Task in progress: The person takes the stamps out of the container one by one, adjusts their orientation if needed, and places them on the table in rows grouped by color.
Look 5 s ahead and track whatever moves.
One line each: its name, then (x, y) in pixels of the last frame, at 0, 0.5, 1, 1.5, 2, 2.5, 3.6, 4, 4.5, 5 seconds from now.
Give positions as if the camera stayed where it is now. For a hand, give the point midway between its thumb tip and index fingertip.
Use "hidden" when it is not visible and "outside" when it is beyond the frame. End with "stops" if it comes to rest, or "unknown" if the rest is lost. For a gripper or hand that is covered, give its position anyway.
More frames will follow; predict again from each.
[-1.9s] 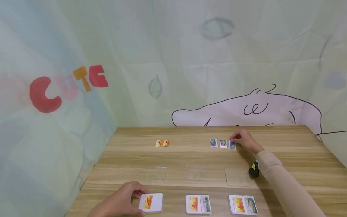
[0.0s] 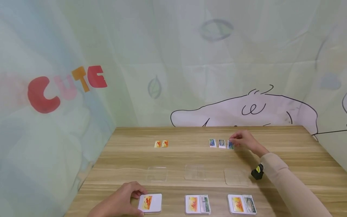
right hand: (223, 140) (220, 141) (216, 141) (211, 143) (203, 147) (200, 150) (189, 154) (183, 156) (179, 159) (173, 163)

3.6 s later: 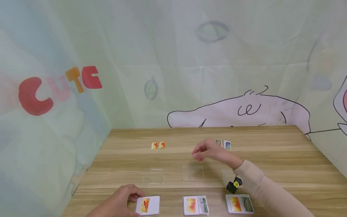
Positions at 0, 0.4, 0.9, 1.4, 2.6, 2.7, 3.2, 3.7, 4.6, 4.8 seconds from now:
right hand: (187, 155) (181, 157) (177, 160) (170, 165) (160, 174) (159, 176) (155, 180) (153, 182) (148, 188) (147, 189)

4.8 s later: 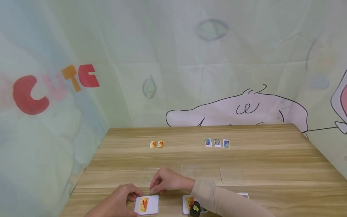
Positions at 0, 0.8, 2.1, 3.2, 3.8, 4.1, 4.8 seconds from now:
right hand: (146, 189) (143, 194) (142, 197) stops

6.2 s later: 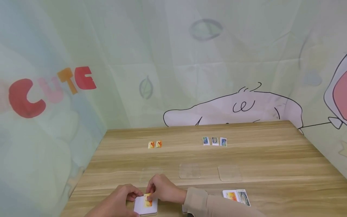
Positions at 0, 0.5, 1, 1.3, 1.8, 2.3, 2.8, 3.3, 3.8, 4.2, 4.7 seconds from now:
orange and yellow stamp: (148, 200) (149, 199) (149, 198) (149, 198) (149, 196) (151, 193) (156, 184) (160, 176) (163, 169) (166, 163) (167, 160)
right hand: (142, 196) (143, 195) (143, 194) (143, 191) (143, 189) (145, 184) (150, 176) (154, 169) (157, 162) (160, 157) (161, 154)

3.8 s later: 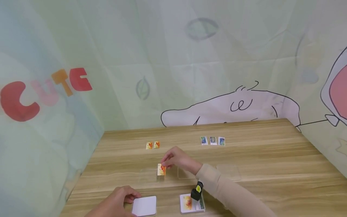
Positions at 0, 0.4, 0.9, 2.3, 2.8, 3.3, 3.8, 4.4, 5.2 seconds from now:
orange and yellow stamp: (162, 169) (164, 164) (165, 161) (168, 150) (169, 148) (170, 146) stops
right hand: (155, 162) (158, 158) (159, 154) (162, 145) (163, 142) (164, 142) (165, 141) (163, 140) (162, 140)

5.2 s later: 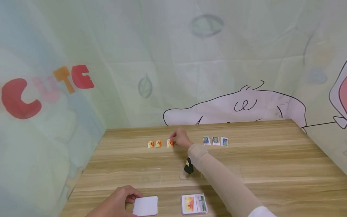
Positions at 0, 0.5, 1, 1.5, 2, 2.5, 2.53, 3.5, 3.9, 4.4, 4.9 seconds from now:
left hand: (135, 205) (136, 204) (135, 205) (136, 204) (136, 205) (139, 202) (140, 202) (160, 202) (166, 199) (170, 199) (174, 201)
right hand: (164, 139) (164, 139) (163, 140) (163, 140) (164, 139) (165, 140) (165, 140) (166, 151) (170, 156) (176, 165) (182, 174)

